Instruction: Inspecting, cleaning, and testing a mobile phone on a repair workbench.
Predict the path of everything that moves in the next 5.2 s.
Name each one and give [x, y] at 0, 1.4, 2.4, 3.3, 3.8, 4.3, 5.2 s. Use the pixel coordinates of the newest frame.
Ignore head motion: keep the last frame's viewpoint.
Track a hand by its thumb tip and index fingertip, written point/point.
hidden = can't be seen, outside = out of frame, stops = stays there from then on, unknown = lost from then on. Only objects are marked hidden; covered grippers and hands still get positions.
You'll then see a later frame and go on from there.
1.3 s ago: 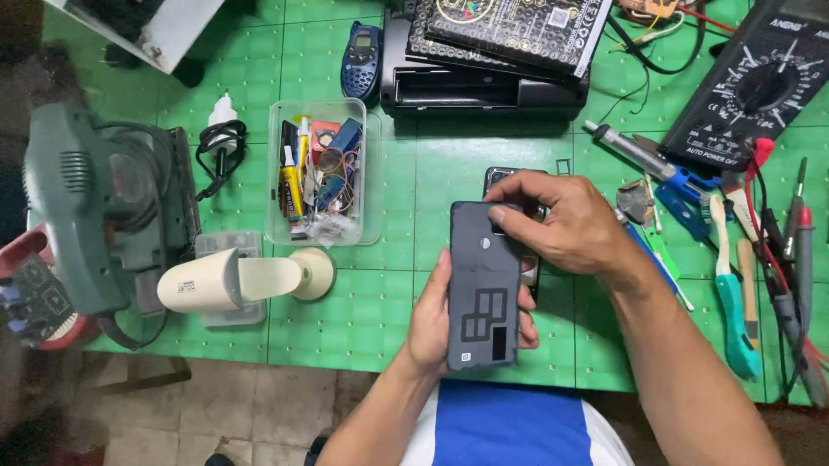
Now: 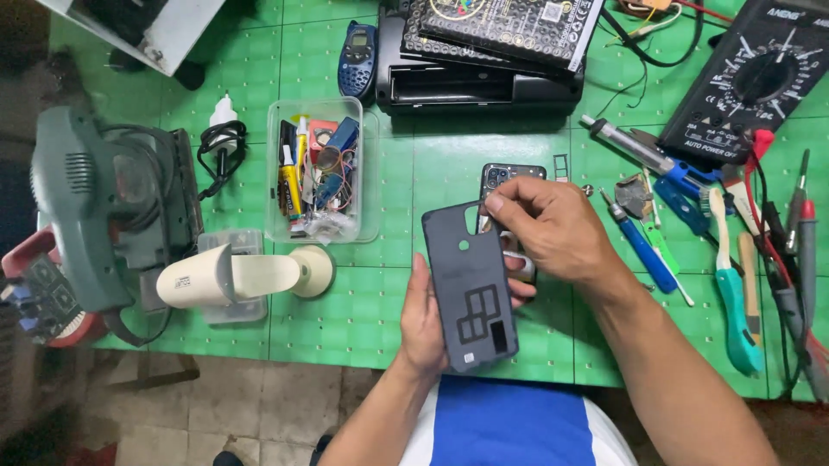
dark blue phone back cover: [470, 286] [509, 316] [520, 307] [517, 310] stops
thin metal precision screwdriver: hidden [600, 297] [556, 263] [552, 262] [553, 264] [552, 259] [564, 248]
left hand: [418, 250]/[508, 246] [451, 264]/[511, 224] [471, 256]/[529, 225] [466, 258]/[530, 233] stops
right hand: [496, 201]/[487, 211] [608, 310]/[604, 294] [560, 267]/[555, 255] [553, 267]/[553, 258] [554, 267]/[554, 259] [555, 267]/[557, 260] [575, 237]/[565, 257]

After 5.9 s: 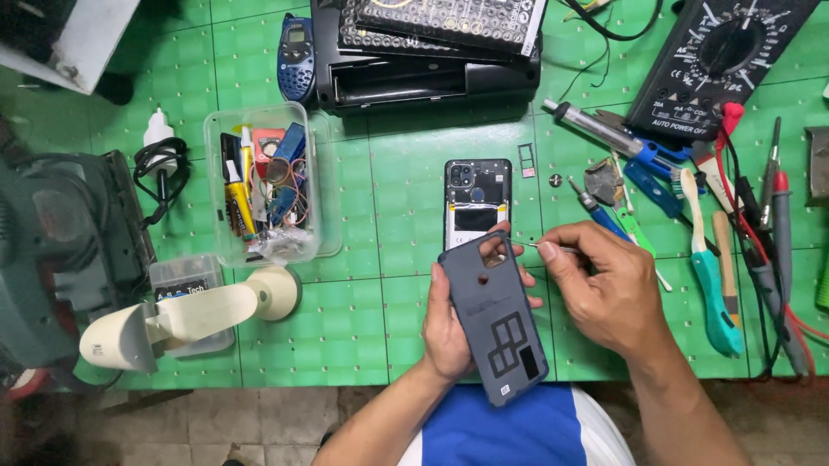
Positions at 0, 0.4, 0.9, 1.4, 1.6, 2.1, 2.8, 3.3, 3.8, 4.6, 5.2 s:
right hand: [545, 242]/[539, 246] [548, 233]/[540, 250] [546, 245]/[541, 246] [548, 233]/[541, 247] [547, 236]/[542, 248] [542, 238]/[535, 244] [546, 238]/[543, 238] [552, 227]/[545, 238] [548, 239]/[545, 239] [548, 250]/[546, 237] [533, 257]/[529, 256]

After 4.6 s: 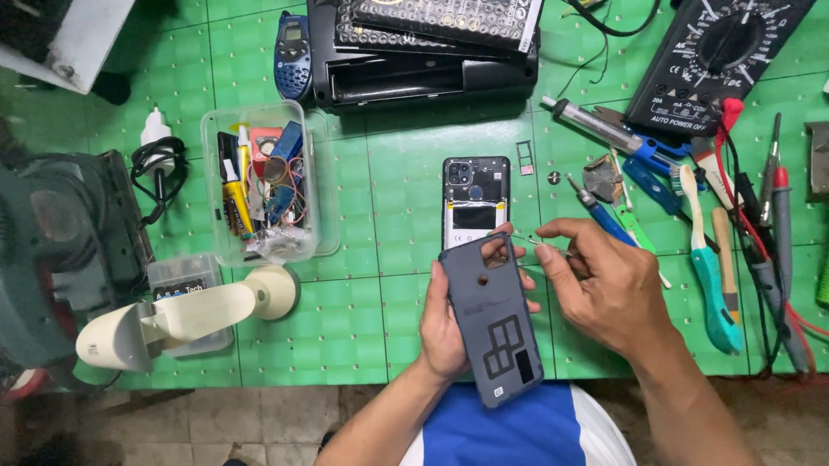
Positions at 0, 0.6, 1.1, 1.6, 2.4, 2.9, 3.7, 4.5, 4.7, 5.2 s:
thin metal precision screwdriver: [538, 245] [530, 259] [527, 258] [527, 258] [526, 259] [524, 250] [525, 245] stops
right hand: [546, 248]/[543, 235] [531, 256]/[527, 254] [524, 261]/[527, 251] [524, 260]/[528, 252] [525, 262]/[523, 252] [528, 246]/[521, 248] [537, 236]/[526, 249] [535, 238]/[526, 242] [535, 237]/[524, 244] [542, 233]/[531, 250]

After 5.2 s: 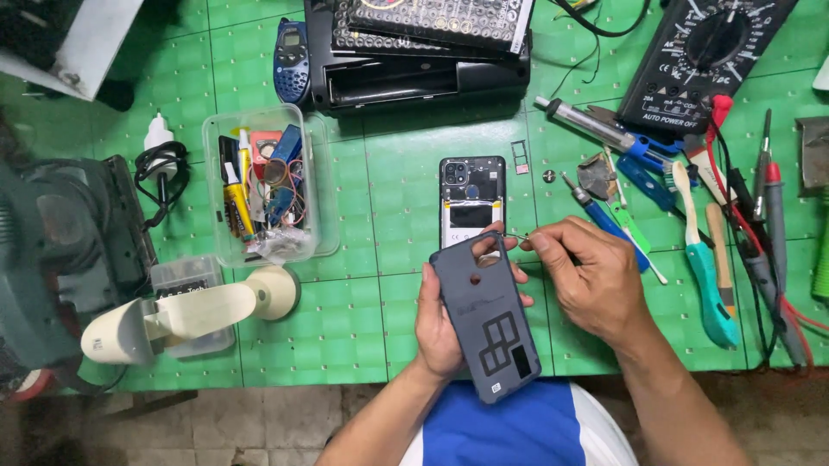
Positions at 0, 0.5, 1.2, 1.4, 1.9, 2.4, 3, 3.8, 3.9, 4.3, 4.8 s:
dark blue phone back cover: [484, 317] [488, 322] [493, 326] [494, 327] [494, 326] [494, 325] [487, 323] [421, 331] [418, 329] [407, 325] [409, 325]
thin metal precision screwdriver: [525, 238] [536, 240] [561, 243] [561, 242] [556, 241] [558, 241] [602, 247] [592, 251] [585, 248] [543, 230] hidden
left hand: [426, 265]/[497, 228] [436, 264]/[511, 240] [452, 255]/[525, 250] [454, 255]/[527, 250] [454, 254]/[526, 251] [453, 253]/[527, 248] [440, 245]/[517, 235] [356, 274]/[429, 243] [351, 273]/[424, 243] [343, 275]/[410, 241] [346, 274]/[414, 242]
right hand: [536, 228]/[525, 246] [550, 230]/[542, 243] [568, 244]/[564, 242] [569, 243]/[564, 241] [566, 240]/[566, 242] [561, 246]/[559, 244] [599, 267]/[593, 257] [600, 250]/[584, 250] [592, 248]/[578, 249] [547, 234]/[544, 233] [530, 232]/[534, 237]

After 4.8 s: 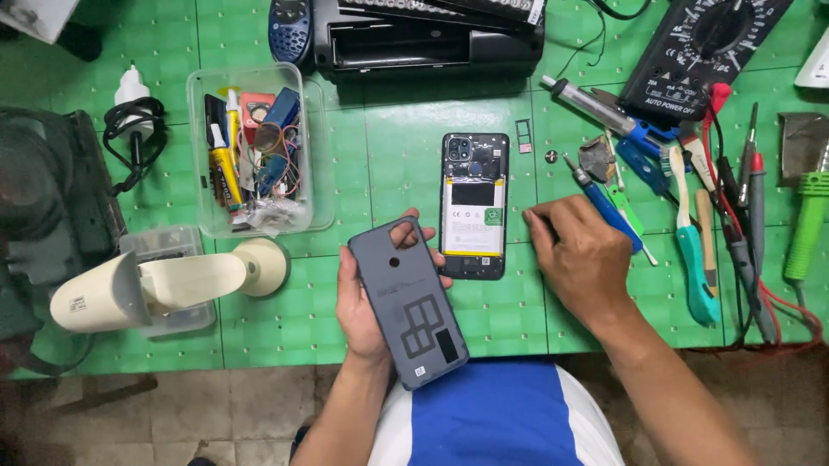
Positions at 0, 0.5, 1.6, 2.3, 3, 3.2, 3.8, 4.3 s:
dark blue phone back cover: [408, 303] [406, 302] [419, 274] [420, 308] [437, 287] [434, 286] [419, 287] [403, 281]
thin metal precision screwdriver: hidden hidden [564, 233] [533, 196] [576, 252] stops
teal and white toothbrush: [688, 236] [688, 236] [688, 236] [688, 236] [696, 224] [672, 234] [495, 187] [497, 182]
left hand: [343, 248]/[414, 218] [343, 244]/[415, 213] [356, 201]/[437, 170] [357, 236]/[427, 201] [376, 208]/[446, 180] [378, 203]/[449, 175] [359, 210]/[440, 186] [344, 204]/[425, 183]
right hand: [529, 213]/[533, 219] [661, 364]/[670, 357] [563, 237]/[577, 223] [530, 211]/[527, 189] [690, 252]/[713, 239] [647, 267]/[645, 211] [544, 225]/[488, 194] [535, 227]/[490, 191]

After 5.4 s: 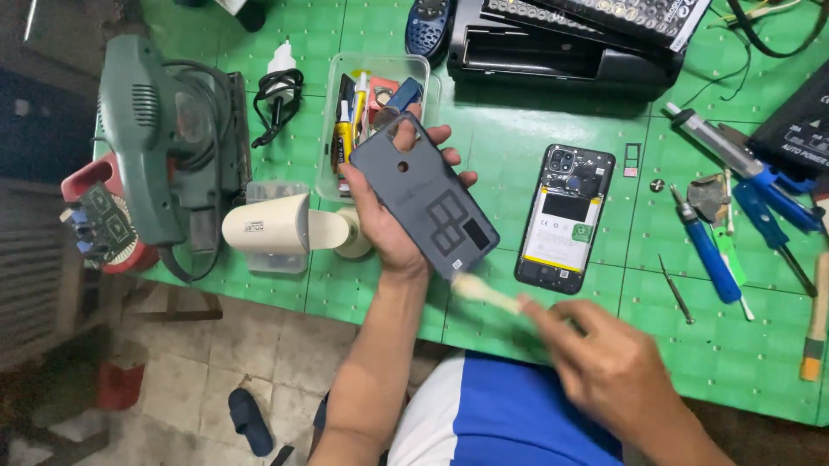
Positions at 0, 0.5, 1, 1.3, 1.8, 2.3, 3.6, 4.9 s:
dark blue phone back cover: [425, 197] [458, 215] [501, 182] stops
opened smartphone with exposed battery: [565, 219] [565, 219] [565, 219] [565, 219] [565, 219] [565, 219] [572, 229] [528, 186]
teal and white toothbrush: [518, 308] [549, 327] [651, 273] [622, 300] [631, 312] [666, 318] [653, 234] [593, 271]
left hand: [343, 167]/[416, 110] [436, 163]/[445, 118] [528, 178]/[484, 123] [524, 180]/[480, 128] [532, 178]/[482, 130] [527, 180]/[505, 140] [525, 232]/[507, 202] [463, 150]/[527, 138]
right hand: [549, 340]/[523, 309] [574, 361]/[556, 320] [680, 315]/[660, 269] [681, 338]/[634, 292] [674, 349]/[636, 304] [711, 359]/[674, 312] [601, 257]/[601, 264] [615, 323]/[617, 285]

